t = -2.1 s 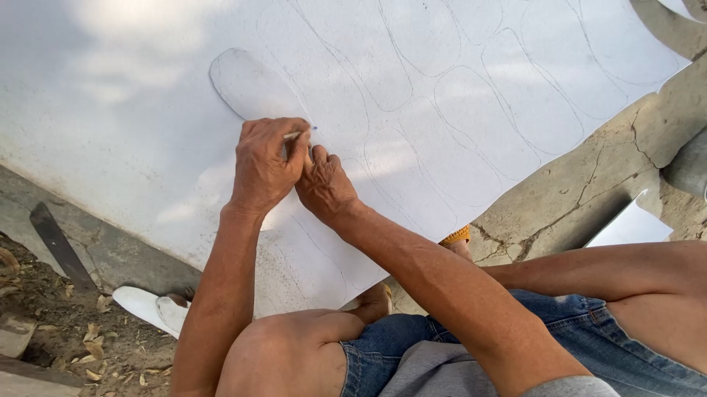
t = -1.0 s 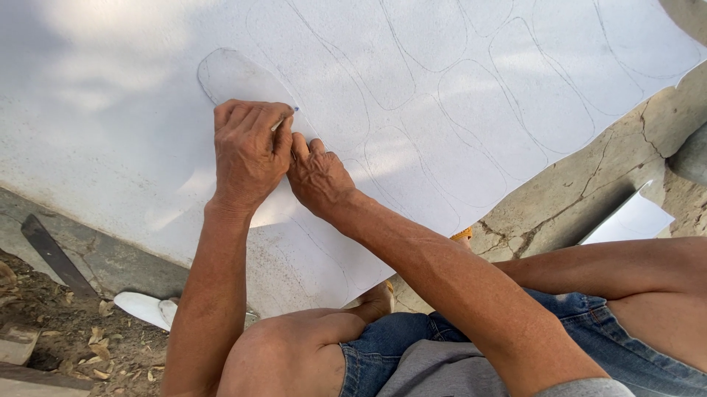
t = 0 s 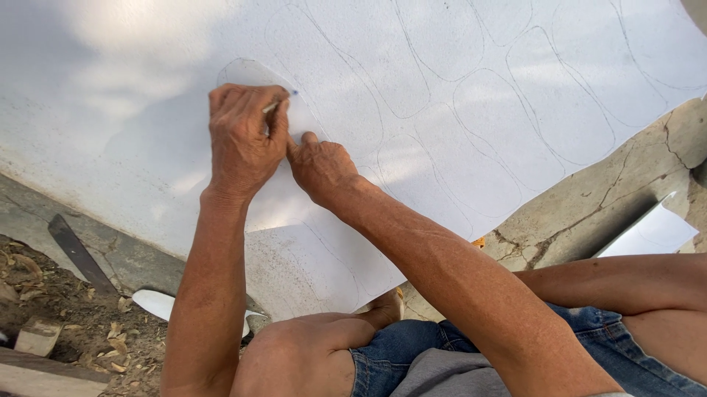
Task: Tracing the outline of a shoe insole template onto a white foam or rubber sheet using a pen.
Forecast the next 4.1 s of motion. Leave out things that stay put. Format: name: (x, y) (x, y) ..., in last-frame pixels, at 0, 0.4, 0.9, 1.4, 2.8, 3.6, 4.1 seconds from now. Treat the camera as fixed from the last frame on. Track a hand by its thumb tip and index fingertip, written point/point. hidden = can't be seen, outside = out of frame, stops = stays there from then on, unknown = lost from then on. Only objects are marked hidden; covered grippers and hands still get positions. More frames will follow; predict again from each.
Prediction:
white insole template: (263, 79) (251, 71) (269, 119) (272, 119) (277, 123) stops
thin white pen with blue tip: (277, 103) (273, 97) (223, 73) (216, 74) (263, 155) (312, 183) (332, 197)
left hand: (285, 99)/(287, 99) (279, 95)/(282, 92) (229, 69)/(231, 66) (223, 73)/(224, 69) (264, 149)/(266, 145) (309, 186)/(317, 181) (328, 192)/(334, 189)
right hand: (317, 173)/(299, 157) (317, 168)/(299, 151) (310, 159)/(260, 103) (313, 154)/(262, 99) (309, 159)/(262, 103) (324, 139)/(262, 95) (322, 142)/(261, 95)

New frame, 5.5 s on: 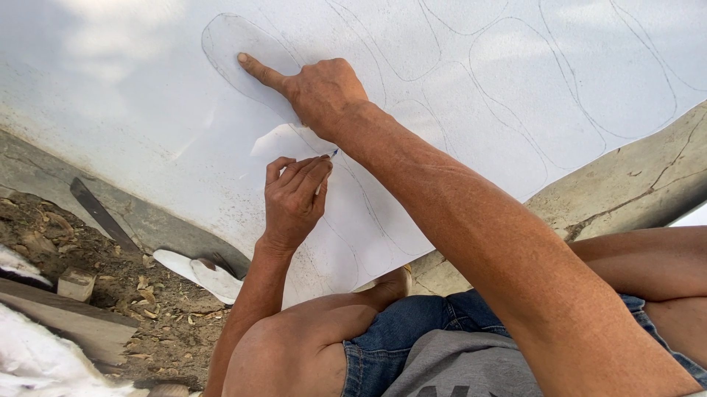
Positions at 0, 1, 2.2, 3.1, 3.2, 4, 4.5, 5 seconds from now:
white insole template: (268, 84) (268, 88) (235, 143) (240, 141) (242, 142) (235, 135) (237, 128) (236, 126)
thin white pen with blue tip: (326, 167) (199, 122) (226, 162) (224, 156) (228, 155) (212, 161) (216, 152) (218, 155)
left hand: (322, 167)/(329, 166) (211, 130)/(230, 134) (246, 162)/(238, 156) (231, 152)/(205, 132) (239, 152)/(208, 131) (252, 156)/(223, 127) (257, 148)/(226, 118) (255, 146)/(220, 113)
right hand: (326, 106)/(247, 57) (304, 122)/(246, 46) (349, 218)/(335, 196) (313, 196)/(309, 166) (306, 197)/(306, 165) (294, 188)/(298, 176) (292, 184)/(296, 174) (299, 188)/(304, 182)

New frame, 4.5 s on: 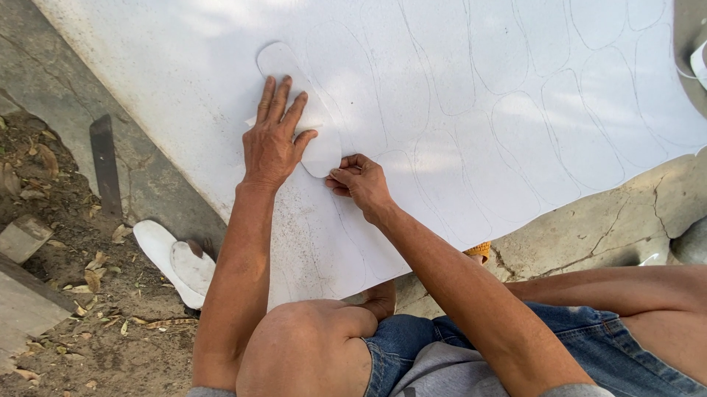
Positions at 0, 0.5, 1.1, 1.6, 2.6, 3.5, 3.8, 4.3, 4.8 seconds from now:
thin white pen with blue tip: (282, 124) (284, 126) hidden hidden (287, 135) hidden hidden (193, 171) (308, 113)
left hand: (317, 132)/(305, 97) (318, 128)/(303, 91) (332, 151)/(307, 100) (332, 151)/(307, 100) (331, 150)/(307, 100) (302, 126)/(305, 100) (286, 117)/(286, 99) (182, 162)/(202, 164) (321, 114)/(316, 110)
right hand: (334, 173)/(338, 166) (342, 175)/(347, 172) (361, 195)/(347, 168) (357, 198)/(341, 167) (364, 195)/(340, 171) (333, 169)/(322, 155) (335, 169)/(308, 137) (335, 168)/(307, 135) (336, 176)/(309, 143)

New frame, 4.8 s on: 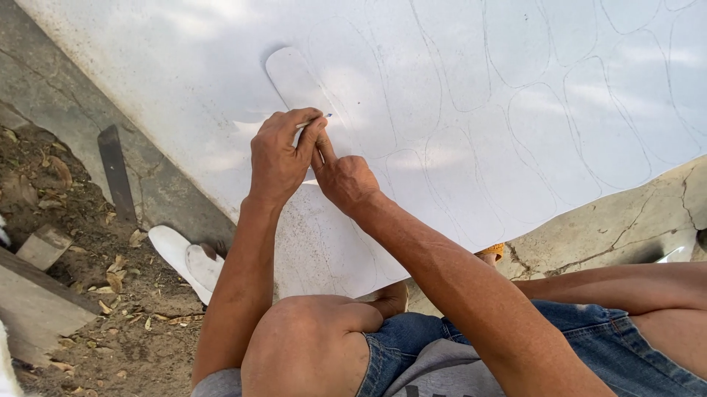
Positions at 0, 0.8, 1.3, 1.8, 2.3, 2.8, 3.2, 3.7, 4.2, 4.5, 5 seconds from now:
white insole template: (306, 101) (306, 99) (312, 102) (305, 84) (308, 103) stops
thin white pen with blue tip: (312, 121) (322, 116) (299, 85) (315, 103) (293, 66) (281, 53) (268, 49) (262, 75) (288, 110) (304, 133) (317, 163)
left hand: (325, 122)/(320, 117) (333, 115)/(329, 113) (311, 81)/(308, 80) (328, 101)/(323, 102) (305, 61)/(302, 64) (288, 47)/(286, 45) (272, 46)/(272, 47) (272, 74)/(268, 72) (298, 111)/(292, 108) (312, 136)/(305, 133) (325, 167)/(321, 164)
right hand: (344, 178)/(315, 144) (343, 170)/(325, 150) (340, 159)/(311, 129) (340, 160)/(325, 146) (338, 147)/(295, 103) (340, 126)/(294, 96) (337, 124)/(296, 96) (338, 124)/(296, 94) (342, 132)/(298, 96) (344, 132)/(298, 96) (346, 126)/(299, 95)

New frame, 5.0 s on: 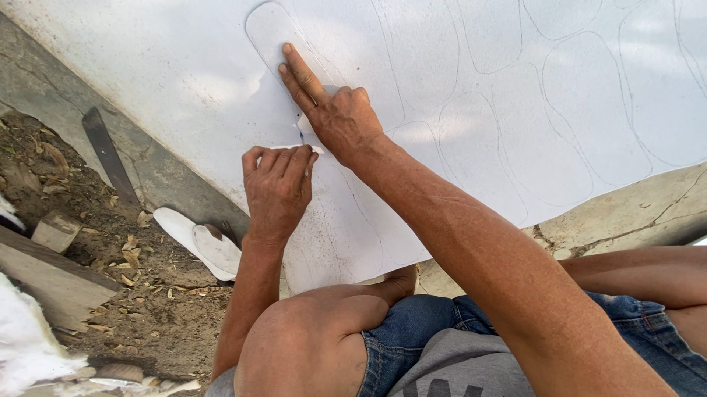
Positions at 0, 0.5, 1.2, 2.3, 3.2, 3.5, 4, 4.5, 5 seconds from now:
white insole template: (295, 72) (292, 72) (292, 73) (292, 72) (292, 87) (293, 83) stops
thin white pen with blue tip: (305, 149) (330, 176) (346, 181) (282, 160) (305, 143) (291, 125) (336, 143) (342, 141) (339, 135)
left hand: (314, 153)/(310, 149) (335, 172)/(332, 170) (348, 169)/(349, 168) (284, 164)/(283, 160) (307, 149)/(314, 141) (296, 130)/(308, 117) (357, 146)/(350, 146) (360, 144)/(354, 144) (356, 134)/(351, 129)
right hand: (341, 99)/(283, 66) (340, 97)/(281, 66) (338, 97)/(281, 67) (340, 103)/(280, 68) (355, 181)/(329, 150) (358, 190)/(332, 152) (360, 197)/(336, 157) (365, 204)/(342, 170) (370, 202)/(340, 158)

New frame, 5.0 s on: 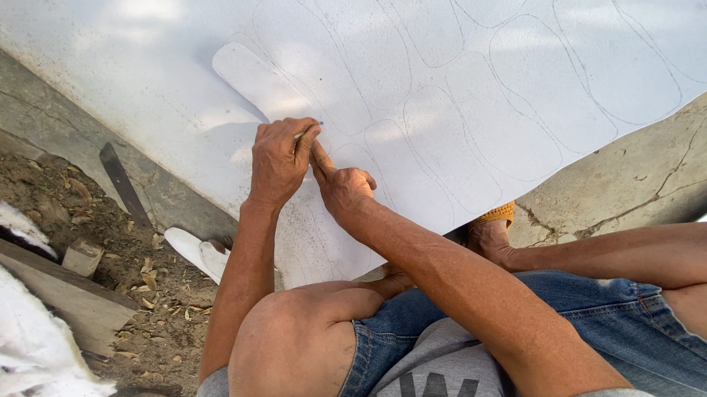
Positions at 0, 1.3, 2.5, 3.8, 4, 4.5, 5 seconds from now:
white insole template: (267, 96) (271, 104) (241, 140) (242, 139) (242, 139) (231, 161) (225, 137)
thin white pen with blue tip: (305, 131) (232, 113) hidden (189, 224) (210, 225) hidden hidden
left hand: (319, 129)/(317, 126) (246, 109)/(257, 101) (270, 196)/(270, 182) (198, 228)/(183, 205) (216, 231)/(204, 212) (257, 200)/(231, 164) (260, 176)/(234, 135)
right hand: (353, 198)/(321, 160) (348, 193)/(318, 157) (370, 209)/(351, 187) (332, 264)/(335, 234) (327, 230)/(314, 204) (308, 230)/(288, 202) (313, 215)/(293, 185)

